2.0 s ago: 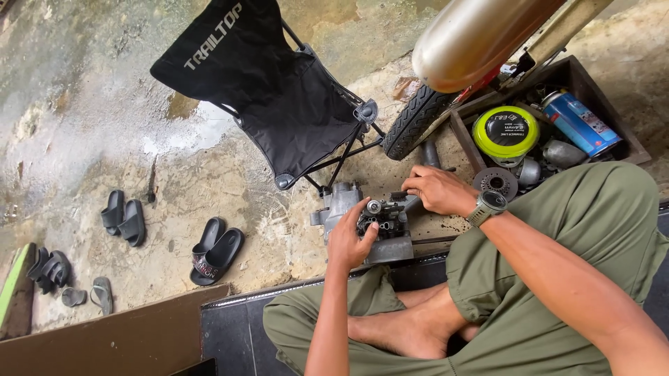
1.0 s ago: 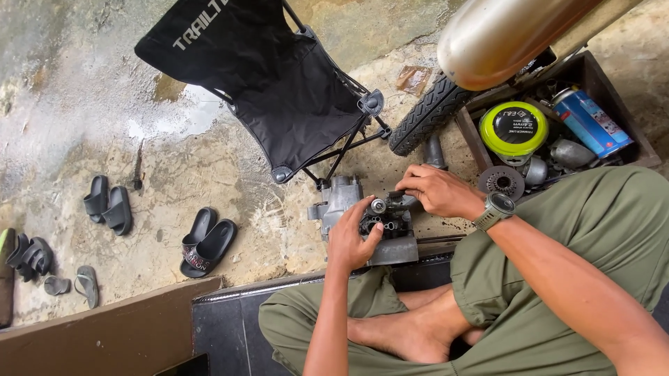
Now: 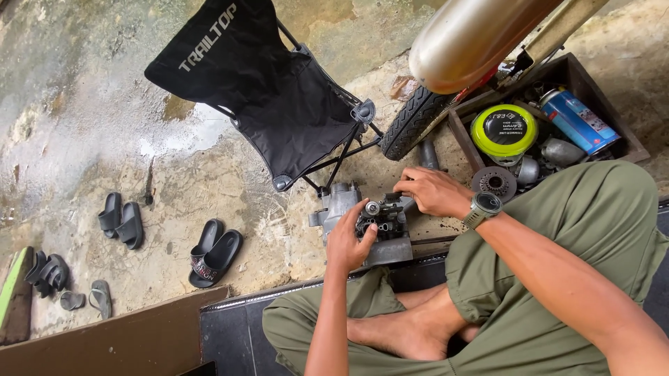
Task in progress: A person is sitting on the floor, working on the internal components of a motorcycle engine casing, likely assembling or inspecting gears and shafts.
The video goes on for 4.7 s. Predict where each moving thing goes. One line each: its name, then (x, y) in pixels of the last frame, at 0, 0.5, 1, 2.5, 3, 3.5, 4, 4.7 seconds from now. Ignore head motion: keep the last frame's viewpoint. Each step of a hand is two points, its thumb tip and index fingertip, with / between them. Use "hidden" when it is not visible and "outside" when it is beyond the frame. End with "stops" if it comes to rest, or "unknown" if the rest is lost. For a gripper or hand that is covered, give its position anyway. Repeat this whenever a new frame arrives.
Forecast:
left hand: (374, 228)/(369, 200) (375, 228)/(369, 200) (375, 229)/(369, 199) (373, 227)/(367, 198) (370, 224)/(368, 198) (360, 229)/(360, 218) (362, 229)/(364, 226) (361, 223)/(363, 225)

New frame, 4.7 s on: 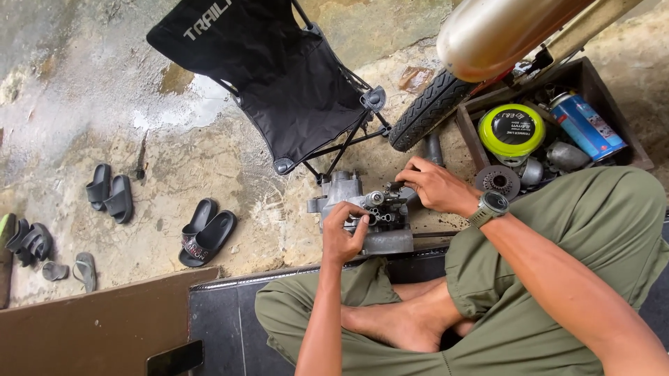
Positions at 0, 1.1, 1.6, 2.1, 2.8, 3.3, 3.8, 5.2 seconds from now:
left hand: (365, 215)/(367, 216) (365, 219)/(361, 215) (364, 217)/(360, 218) (365, 218)/(361, 221) (365, 221)/(360, 221) (367, 220)/(366, 195) stops

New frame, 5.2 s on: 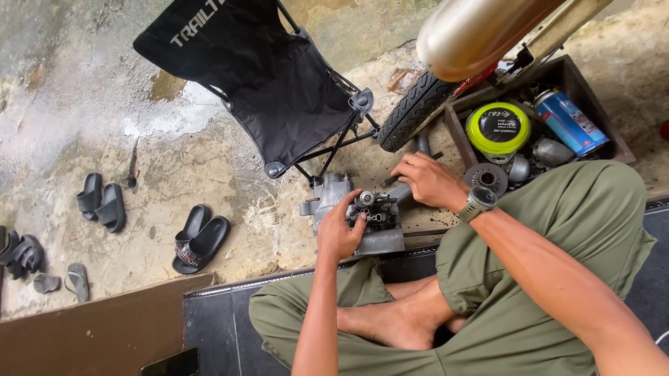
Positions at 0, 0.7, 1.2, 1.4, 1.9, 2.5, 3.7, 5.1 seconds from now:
small dark metal part: (390, 181) (387, 184) (391, 184) (398, 185) (397, 194) (397, 197) (395, 200) (391, 195)
left hand: (362, 219)/(360, 192) (360, 218)/(360, 191) (359, 218)/(359, 190) (359, 217)/(359, 189) (361, 223)/(362, 189) (374, 224)/(359, 190) stops
right hand: (399, 178)/(398, 179) (394, 182)/(390, 185) (404, 181)/(401, 181) (405, 190)/(403, 186) (392, 208)/(399, 214) (394, 207)/(394, 206) (398, 205)/(379, 189) (395, 209)/(399, 207)

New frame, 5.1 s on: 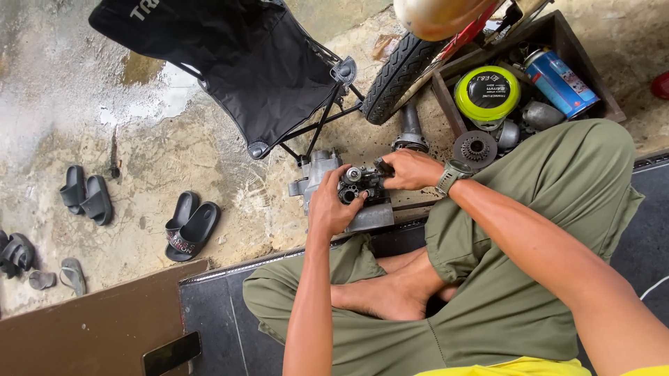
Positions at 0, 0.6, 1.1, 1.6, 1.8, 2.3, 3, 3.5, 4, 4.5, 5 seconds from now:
small dark metal part: (384, 168) (390, 164) (383, 168) (397, 166) (399, 172) (390, 183) (392, 177) (390, 184) stops
left hand: (364, 197)/(350, 167) (365, 197)/(349, 167) (365, 198)/(350, 168) (365, 197)/(350, 168) (364, 197)/(349, 168) (364, 205)/(350, 168) (312, 178)/(324, 167) (316, 176)/(329, 167) (316, 175)/(330, 167) (315, 176)/(332, 168) (307, 175)/(331, 168)
right hand: (388, 183)/(393, 180) (383, 179)/(391, 183) (388, 184)/(391, 183) (399, 179)/(399, 177) (406, 178)/(400, 176) (384, 195)/(391, 192) (386, 189)/(389, 192) (389, 190)/(398, 190) (386, 190)/(386, 195) (386, 189)/(386, 189) (387, 194)/(395, 191)

